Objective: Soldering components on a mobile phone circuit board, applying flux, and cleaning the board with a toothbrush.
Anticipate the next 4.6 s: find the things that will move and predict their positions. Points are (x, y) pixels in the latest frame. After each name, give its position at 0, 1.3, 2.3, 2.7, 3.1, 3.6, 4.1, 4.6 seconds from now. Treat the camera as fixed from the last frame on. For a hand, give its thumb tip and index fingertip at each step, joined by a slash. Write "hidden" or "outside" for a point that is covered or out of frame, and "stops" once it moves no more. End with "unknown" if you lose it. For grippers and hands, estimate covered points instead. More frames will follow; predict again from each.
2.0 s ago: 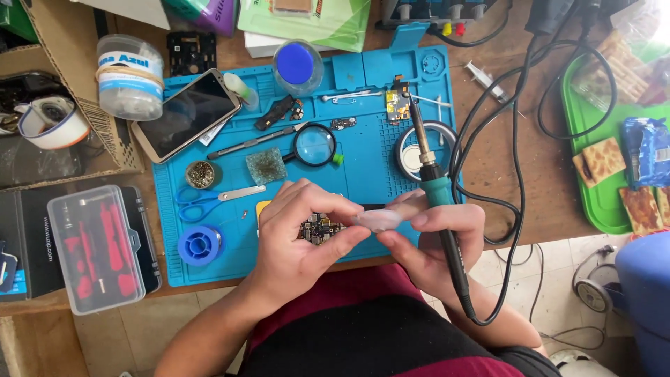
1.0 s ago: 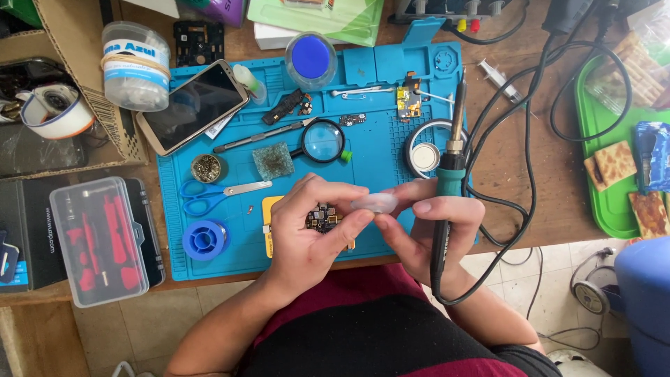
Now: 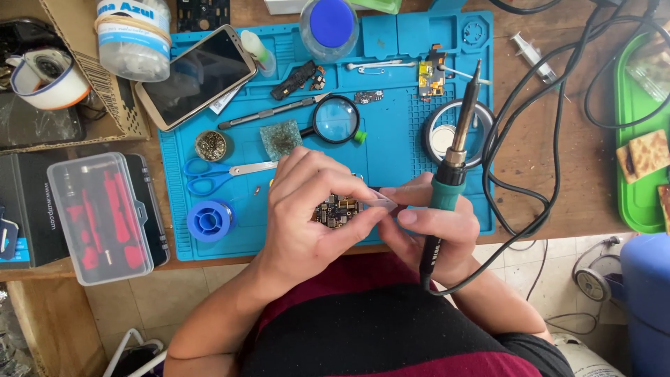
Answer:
soldering iron with green grip: (447, 191) (422, 211) (417, 189) (439, 184) (436, 179) (457, 187) (424, 192) (432, 184)
solder wick spool with pink label: (382, 203) (361, 199) (363, 216) (372, 216) (373, 222) (380, 230) (364, 228) (352, 214)
left hand: (387, 204)/(374, 200) (354, 199)/(346, 190) (337, 196)/(309, 167) (365, 230)/(362, 210) (361, 230)/(359, 220) (363, 225)/(368, 221) (359, 210)/(352, 219) (358, 220)/(359, 209)
right hand: (382, 223)/(408, 220) (372, 219)/(382, 225) (373, 224)/(392, 220) (389, 225)/(425, 219) (393, 229)/(432, 219) (407, 230)/(447, 227) (383, 233)/(410, 226) (375, 232)/(415, 217)

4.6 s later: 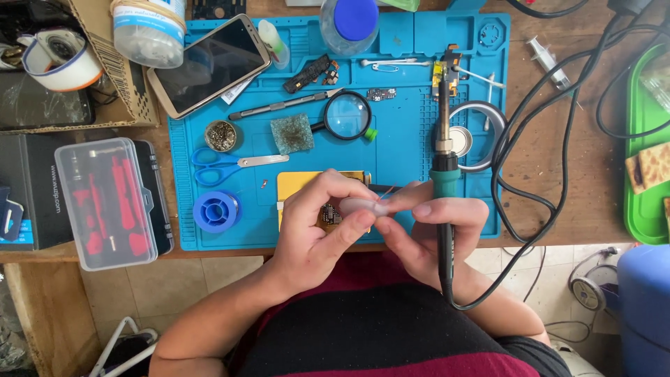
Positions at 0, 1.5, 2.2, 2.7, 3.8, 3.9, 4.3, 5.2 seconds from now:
soldering iron with green grip: (446, 180) (508, 168) (458, 227) (459, 225) (439, 226) (438, 226) (435, 225) (428, 224)
solder wick spool with pink label: (362, 207) hidden (330, 192) (329, 189) (340, 188) stops
left hand: (369, 214)/(370, 203) (349, 189)/(346, 192) (354, 190)/(359, 181) (346, 197)/(346, 193) (360, 193)/(358, 189) stops
right hand: (384, 227)/(428, 212) (531, 230)/(509, 191) (454, 247)/(482, 226) (474, 242)/(488, 222) (455, 238)/(465, 225) (453, 239)/(465, 225) (449, 240)/(461, 226) (441, 240)/(449, 224)

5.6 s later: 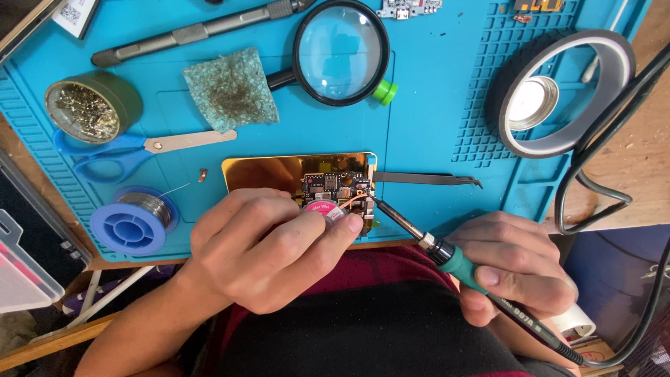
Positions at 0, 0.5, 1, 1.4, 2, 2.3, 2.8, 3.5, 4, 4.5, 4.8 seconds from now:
left hand: (361, 224)/(355, 216) (359, 222)/(354, 217) (356, 228)/(357, 220) (355, 227)/(360, 219) (354, 228)/(360, 218) (354, 228)/(361, 219) (353, 231)/(360, 221) (350, 232)/(360, 222) stops
right hand: (476, 300)/(485, 273) (476, 303)/(489, 275) (478, 303)/(494, 277) (479, 303)/(500, 279) stops

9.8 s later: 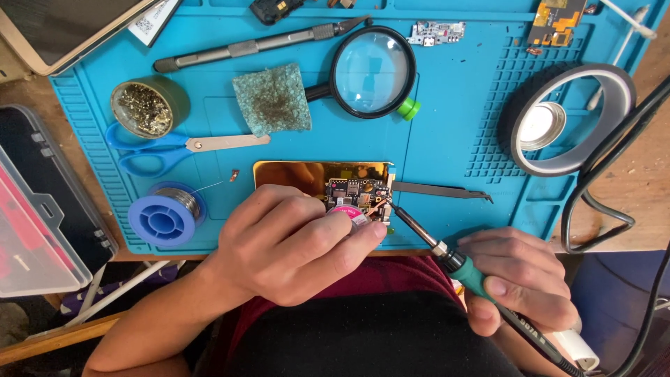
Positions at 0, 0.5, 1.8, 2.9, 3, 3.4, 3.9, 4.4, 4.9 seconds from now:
soldering iron with green grip: (468, 272) (468, 273) (467, 273) (492, 286) (490, 284) (473, 277) (468, 274) stops
right hand: (486, 314)/(509, 289) (486, 317)/(508, 289) (483, 313)/(501, 287) (515, 319)/(533, 298) (514, 317)/(531, 297) (497, 310)/(506, 289) (492, 311)/(505, 286) (486, 315)/(498, 287) (487, 315)/(500, 289)

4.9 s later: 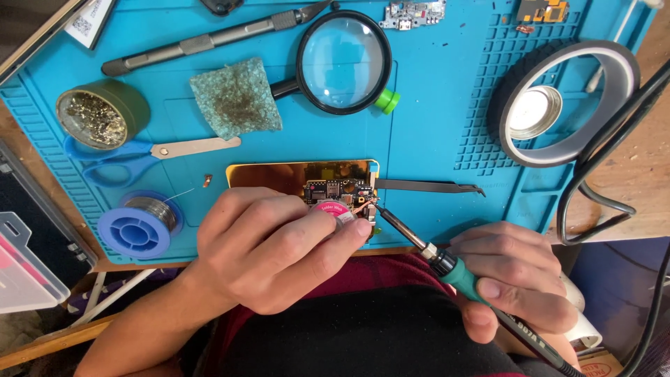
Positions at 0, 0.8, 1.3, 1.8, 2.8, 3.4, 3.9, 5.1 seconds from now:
soldering iron with green grip: (460, 275) (457, 275) (458, 275) (480, 285) (474, 281) (463, 276) stops
left hand: (351, 231)/(366, 222) (350, 230)/(364, 219) (352, 229)/(364, 220) (351, 236)/(365, 228) (366, 230)/(373, 222) (363, 225)/(371, 217) (361, 222)/(369, 216) (355, 226)/(368, 219)
right hand: (484, 319)/(497, 289) (477, 323)/(494, 288) (479, 323)/(496, 290) (505, 320)/(528, 297) (507, 328)/(517, 295) (489, 321)/(504, 292) (487, 319)/(499, 290) (483, 324)/(504, 294)

